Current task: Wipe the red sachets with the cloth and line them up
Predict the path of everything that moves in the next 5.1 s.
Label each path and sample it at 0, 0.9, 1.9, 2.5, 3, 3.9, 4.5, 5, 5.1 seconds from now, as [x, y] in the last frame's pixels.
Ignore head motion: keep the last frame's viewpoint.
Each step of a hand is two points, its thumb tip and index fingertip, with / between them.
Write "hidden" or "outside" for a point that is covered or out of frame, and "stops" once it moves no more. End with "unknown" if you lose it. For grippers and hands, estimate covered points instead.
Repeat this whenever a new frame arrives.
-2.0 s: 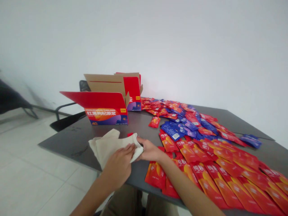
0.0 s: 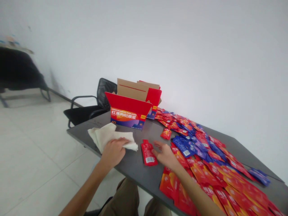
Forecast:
white cloth: [109, 136] [130, 141] [129, 148] [128, 138] [129, 137] [130, 140] [129, 147] [129, 139] [130, 137]
left hand: [122, 147]/[130, 141] [142, 156]/[149, 148] [140, 160]/[149, 151] [141, 154]/[148, 147] [140, 154]/[147, 146] [140, 156]/[148, 148] [140, 160]/[148, 151] [141, 155]/[147, 148] [141, 154]/[147, 147]
right hand: [152, 151]/[152, 141] [149, 164]/[146, 146] [150, 166]/[146, 146] stops

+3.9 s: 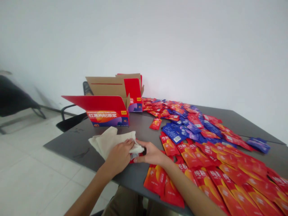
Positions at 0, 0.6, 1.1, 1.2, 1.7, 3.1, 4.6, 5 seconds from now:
white cloth: [112, 141] [112, 148] [110, 140] [112, 138] [112, 143] [112, 151] [110, 143] [110, 140]
red sachet: [135, 152] [134, 146] [136, 152] [135, 153] [134, 154] [134, 146] [134, 154] [136, 153]

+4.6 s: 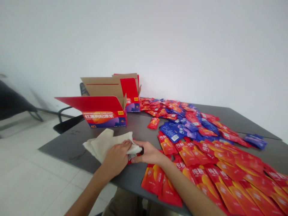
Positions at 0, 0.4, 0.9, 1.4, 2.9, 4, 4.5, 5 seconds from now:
white cloth: [107, 143] [107, 141] [108, 147] [110, 151] [105, 141] [84, 139] stops
red sachet: [132, 154] [133, 153] [132, 154] [131, 146] [132, 153] [131, 149] [136, 145] [142, 140]
left hand: [124, 155]/[132, 144] [123, 154]/[132, 144] [124, 158]/[133, 146] [124, 159]/[135, 147] [124, 153]/[132, 143] [99, 146]/[108, 138] stops
right hand: [132, 163]/[127, 147] [132, 162]/[127, 147] [132, 163]/[127, 147] [132, 165]/[127, 146] [132, 163]/[127, 144] [130, 160]/[133, 139] unknown

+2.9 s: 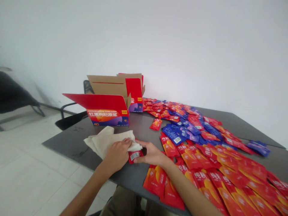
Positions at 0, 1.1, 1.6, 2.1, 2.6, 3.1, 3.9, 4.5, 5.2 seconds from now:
white cloth: [108, 139] [87, 136] [87, 135] [86, 136] [85, 137] [86, 137] stops
red sachet: [135, 153] [133, 149] [139, 144] [144, 140] hidden hidden hidden hidden hidden
left hand: [126, 152]/[134, 143] [101, 144]/[111, 136] [102, 145]/[112, 137] stops
right hand: [135, 163]/[130, 144] [133, 159]/[135, 138] unknown

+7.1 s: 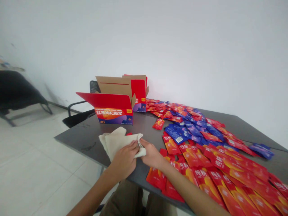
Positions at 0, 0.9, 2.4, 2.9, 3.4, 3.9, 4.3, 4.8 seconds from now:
white cloth: [119, 143] [120, 143] [117, 134] [116, 135] [118, 138] [118, 144] stops
red sachet: [134, 142] [134, 142] [139, 148] [138, 149] [137, 150] [133, 142] stops
left hand: [133, 154]/[142, 146] [130, 155]/[141, 145] [128, 147]/[136, 138] [127, 147]/[135, 138] [128, 150]/[138, 141] [130, 155]/[140, 147] stops

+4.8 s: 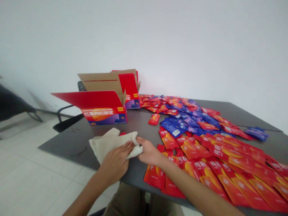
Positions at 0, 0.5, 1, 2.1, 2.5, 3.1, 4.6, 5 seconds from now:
white cloth: [112, 144] [111, 139] [108, 136] [111, 143] [112, 144] [109, 137] [109, 140] [109, 139]
red sachet: [128, 141] [132, 149] [134, 148] [128, 141] [128, 141] [134, 149] stops
left hand: [125, 156]/[135, 144] [125, 151]/[134, 140] [124, 146]/[130, 137] [126, 154]/[135, 143] [126, 153]/[136, 142] [124, 146]/[131, 138] [126, 149]/[133, 140] [125, 148]/[133, 140]

